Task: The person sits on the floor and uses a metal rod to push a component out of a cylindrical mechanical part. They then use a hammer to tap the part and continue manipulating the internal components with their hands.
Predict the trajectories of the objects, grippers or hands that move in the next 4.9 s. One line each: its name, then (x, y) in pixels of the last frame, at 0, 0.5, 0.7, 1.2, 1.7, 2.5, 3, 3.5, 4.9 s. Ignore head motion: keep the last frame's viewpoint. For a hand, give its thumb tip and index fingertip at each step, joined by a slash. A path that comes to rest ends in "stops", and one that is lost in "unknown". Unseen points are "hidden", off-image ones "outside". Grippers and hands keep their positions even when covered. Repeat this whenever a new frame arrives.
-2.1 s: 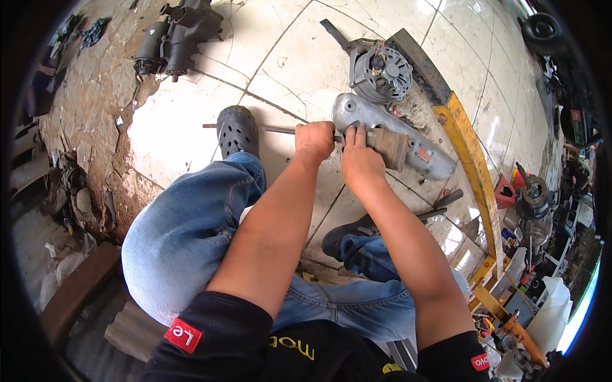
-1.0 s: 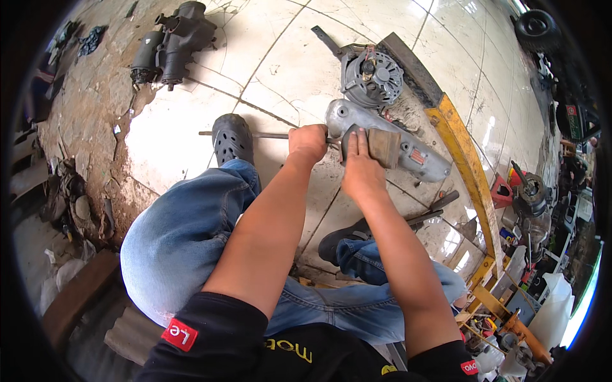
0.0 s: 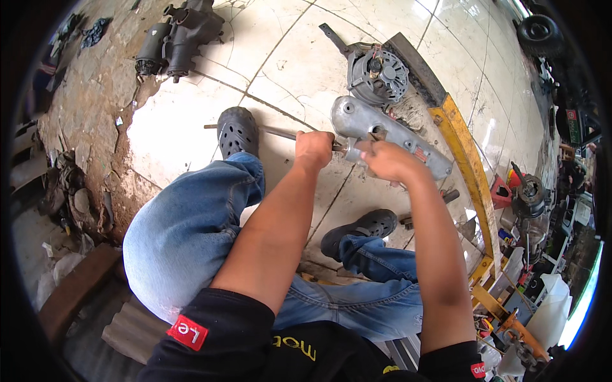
metal cylinder with rusty bracket and long rod: (351, 150) (356, 143) (362, 136) (415, 100) (425, 84) (414, 80) (405, 91) (403, 93) (400, 90)
small dark gray piece of sandpaper: hidden hidden hidden hidden hidden (466, 107) (455, 118) (452, 118) hidden
left hand: (324, 147)/(330, 147) (323, 137)/(330, 137) (329, 127)/(335, 127) (374, 73)/(381, 72) (391, 60)/(388, 53) (395, 73)/(390, 63) (379, 82)/(381, 71) (376, 85)/(377, 74) (378, 86)/(378, 77)
right hand: (366, 155)/(373, 154) (404, 154)/(400, 150) (402, 151)/(398, 151) (466, 128)/(452, 130) (476, 114)/(460, 118) (458, 95)/(450, 104) (447, 106)/(436, 112) (447, 109)/(438, 114) (395, 93)/(407, 78)

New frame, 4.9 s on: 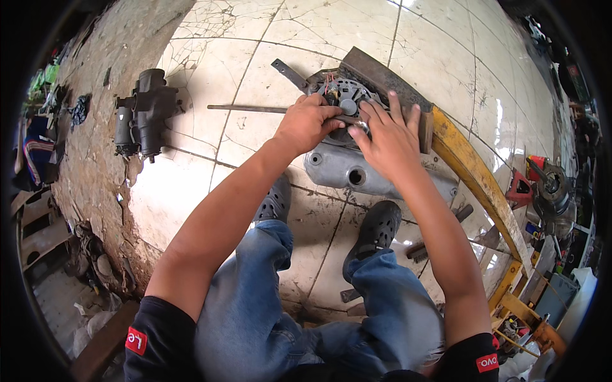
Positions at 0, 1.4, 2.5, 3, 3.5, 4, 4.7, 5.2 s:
small dark gray piece of sandpaper: hidden (376, 124) (374, 109) (407, 114) (378, 108) (379, 106) (377, 104) (371, 101)
right hand: (357, 131)/(371, 105) (361, 164)/(368, 126) (359, 140)/(375, 111) (410, 147)/(414, 127) (370, 149)/(379, 118) (356, 142)/(370, 112) (366, 147)/(373, 107) (358, 148)/(368, 105)

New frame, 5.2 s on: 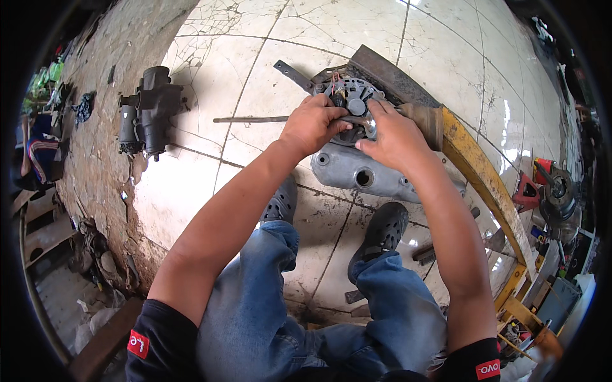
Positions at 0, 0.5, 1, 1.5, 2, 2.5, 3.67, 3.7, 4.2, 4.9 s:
small dark gray piece of sandpaper: (379, 100) (384, 107) (394, 112) (380, 96) (384, 114) (396, 104) (396, 114) (396, 113) stops
right hand: (366, 149)/(376, 104) (368, 160)/(382, 113) (374, 167)/(386, 120) (376, 150)/(380, 107) (378, 160)/(378, 120) (383, 158)/(391, 115) (380, 156)/(392, 117) (381, 156)/(393, 118) (381, 154)/(395, 117) (383, 155)/(398, 114)

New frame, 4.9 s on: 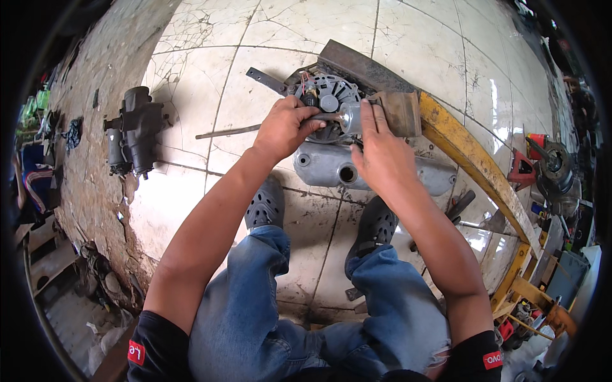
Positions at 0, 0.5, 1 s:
right hand: (362, 149)/(372, 106) (350, 138)/(367, 95) (348, 136)/(369, 97)

